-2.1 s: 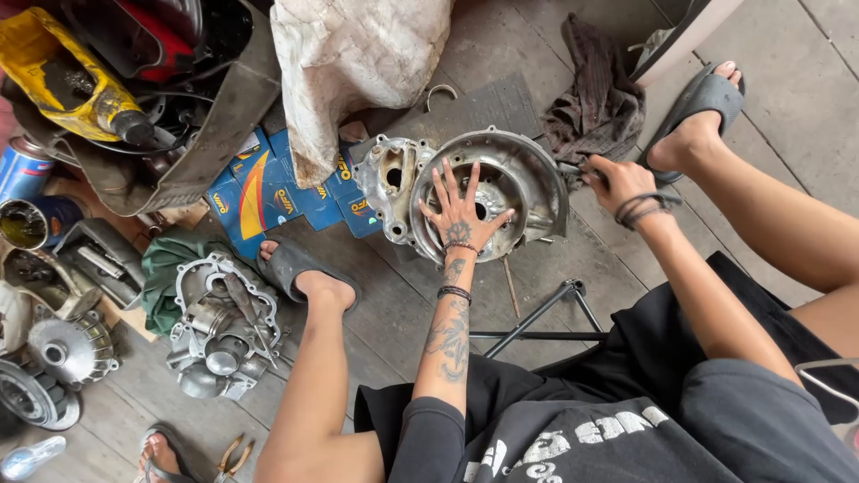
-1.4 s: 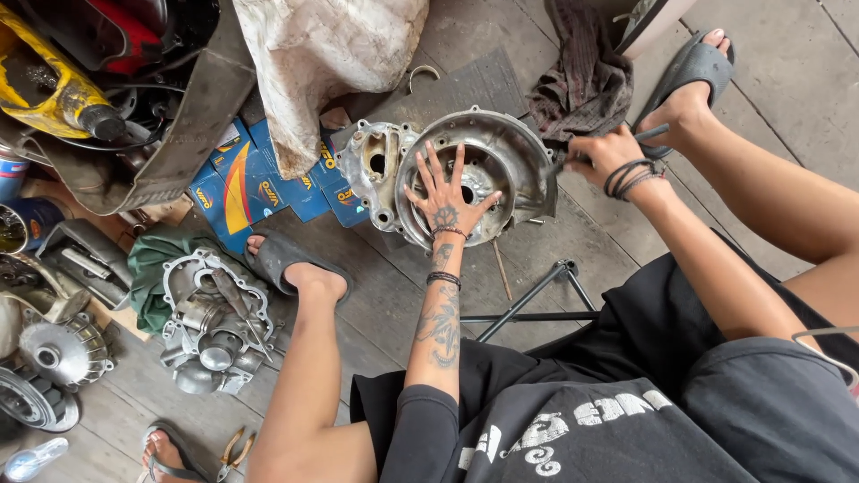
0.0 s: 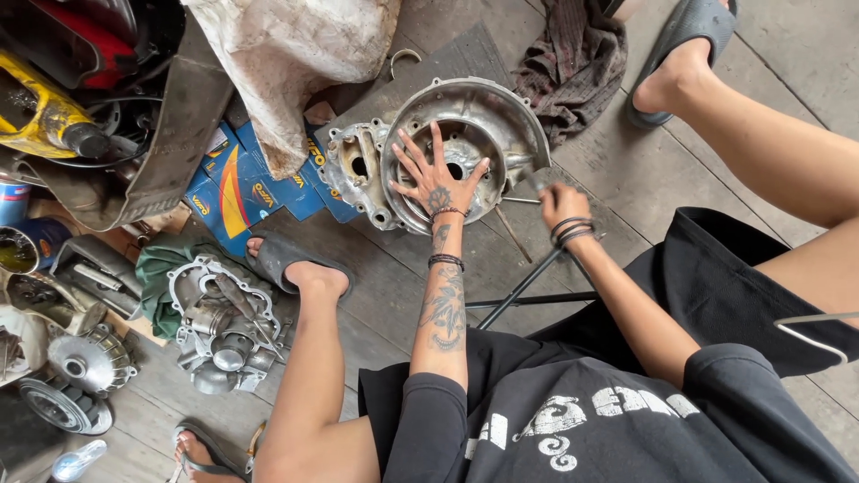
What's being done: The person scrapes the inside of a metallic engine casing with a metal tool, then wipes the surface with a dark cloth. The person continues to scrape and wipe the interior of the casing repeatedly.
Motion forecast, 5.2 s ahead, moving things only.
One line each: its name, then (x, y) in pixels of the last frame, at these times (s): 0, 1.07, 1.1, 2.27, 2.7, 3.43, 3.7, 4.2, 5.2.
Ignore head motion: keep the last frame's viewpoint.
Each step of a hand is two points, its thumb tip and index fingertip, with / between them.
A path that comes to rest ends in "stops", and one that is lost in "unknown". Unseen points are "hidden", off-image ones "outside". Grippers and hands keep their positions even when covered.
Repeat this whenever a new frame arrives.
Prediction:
metal scraping tool: (557, 201) (551, 205) (552, 205) (552, 179) (550, 184) (551, 175) (551, 178) (543, 188) (530, 181)
right hand: (544, 191)/(545, 198) (539, 199)/(546, 208) (544, 201)/(552, 211) (544, 174)/(547, 187) (539, 181)/(540, 197) (540, 171)/(537, 186) (548, 175)/(545, 190) (531, 175)/(535, 186) (517, 169)/(523, 191)

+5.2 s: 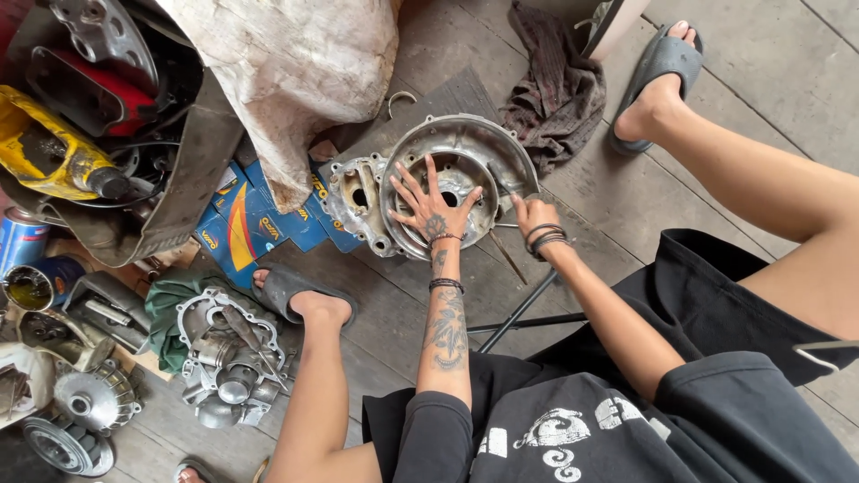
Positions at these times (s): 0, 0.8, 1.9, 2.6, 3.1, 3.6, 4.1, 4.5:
metal scraping tool: (523, 208) (550, 184) (546, 196) (549, 186) (547, 197) (538, 190) (543, 194) (547, 193)
right hand: (511, 197)/(517, 218) (530, 183)/(552, 192) (542, 200)/(534, 191) (543, 189)/(538, 180) (547, 204)/(542, 197) (533, 193)/(526, 183) (535, 200)/(529, 190) (546, 199)/(538, 192)

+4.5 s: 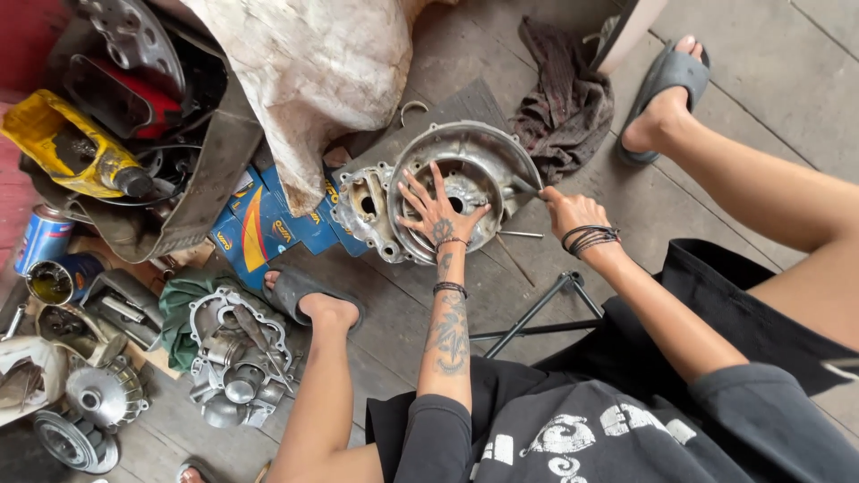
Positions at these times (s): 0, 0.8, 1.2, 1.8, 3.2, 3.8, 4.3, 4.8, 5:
metal scraping tool: (556, 201) (557, 191) (541, 200) (546, 193) (515, 173) (536, 203) (562, 216) (562, 206) (565, 207)
right hand: (555, 207)/(547, 200) (551, 197)/(544, 191) (532, 201)/(523, 191) (539, 197)/(534, 189) (504, 171)/(499, 164) (524, 204)/(521, 191) (557, 222)/(555, 213) (556, 210)/(557, 201) (557, 207)/(557, 198)

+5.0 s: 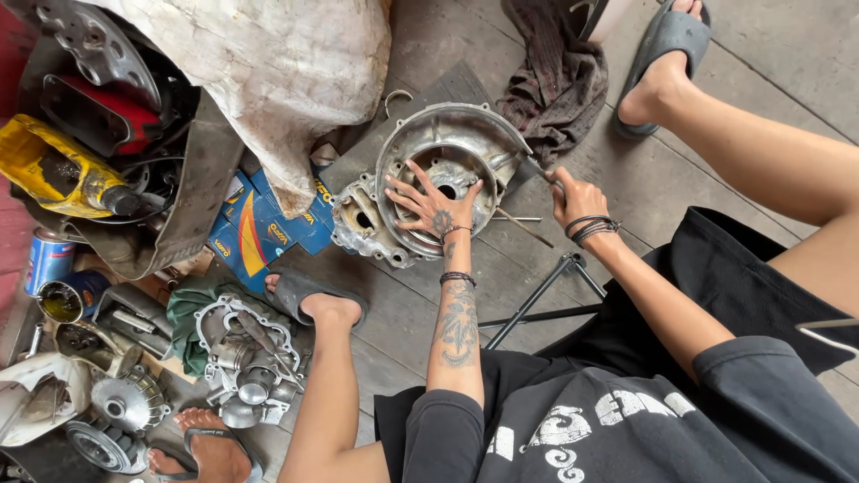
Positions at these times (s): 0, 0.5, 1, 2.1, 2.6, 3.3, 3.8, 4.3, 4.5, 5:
metal scraping tool: (561, 189) (551, 173) (555, 184) (534, 202) (547, 187) (536, 196) (535, 189) (536, 189) (544, 178) (533, 187)
left hand: (483, 183)/(408, 162) (482, 177)/(406, 166) (507, 200)/(451, 168) (503, 198)/(451, 166) stops
right hand: (554, 190)/(552, 180) (544, 173)/(544, 161) (539, 173)/(549, 179) (521, 192)/(530, 206) (531, 175)/(541, 183) (523, 189)/(535, 202) (523, 180)/(535, 194) (520, 183)/(528, 187) (521, 175)/(534, 179) (514, 178)/(527, 202)

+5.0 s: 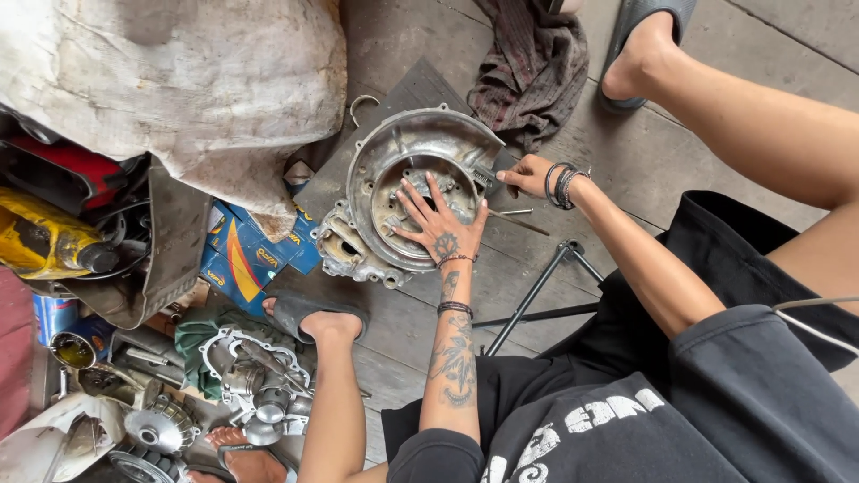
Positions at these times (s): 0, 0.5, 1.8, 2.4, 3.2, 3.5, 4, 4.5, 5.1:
metal scraping tool: (519, 180) (514, 190) (530, 195) (536, 193) (530, 180) (518, 159) (517, 152) (523, 152) (540, 175)
right hand: (498, 173)/(515, 197) (498, 185)/(499, 180) (511, 192)/(514, 187) (515, 188)/(520, 182) (515, 169)/(520, 163) (501, 157)/(507, 150) (497, 158)/(500, 152) (509, 156)/(521, 150) (532, 172)/(542, 171)

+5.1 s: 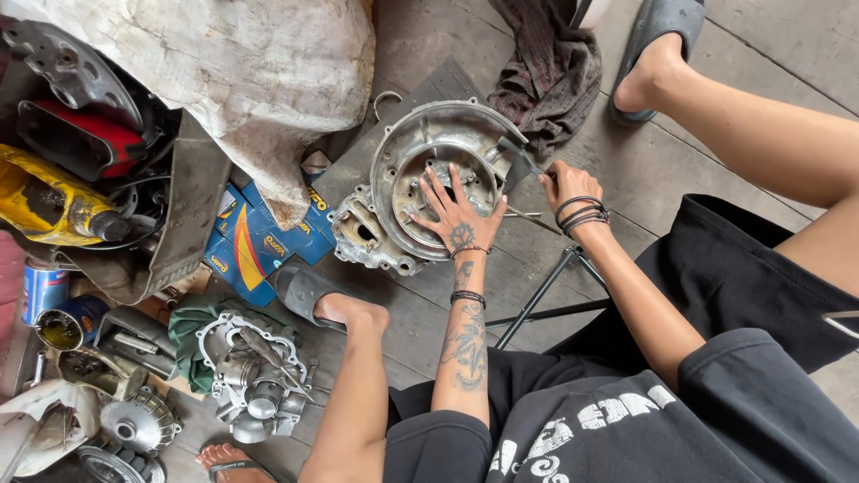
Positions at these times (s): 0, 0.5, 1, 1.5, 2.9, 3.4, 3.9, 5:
metal scraping tool: (550, 181) (533, 177) (538, 166) (520, 186) (519, 188) (566, 174) (551, 152) (579, 210)
left hand: (505, 199)/(450, 165) (507, 202)/(451, 166) (506, 203)/(450, 168) (504, 206)/(450, 168) (504, 214)/(458, 170) stops
right hand: (543, 178)/(552, 177) (519, 167)/(528, 173) (525, 160)/(532, 162) (506, 174)/(508, 184) (507, 180)/(505, 190) (549, 175)/(562, 153) (538, 153)/(535, 152) (552, 148)/(544, 113)

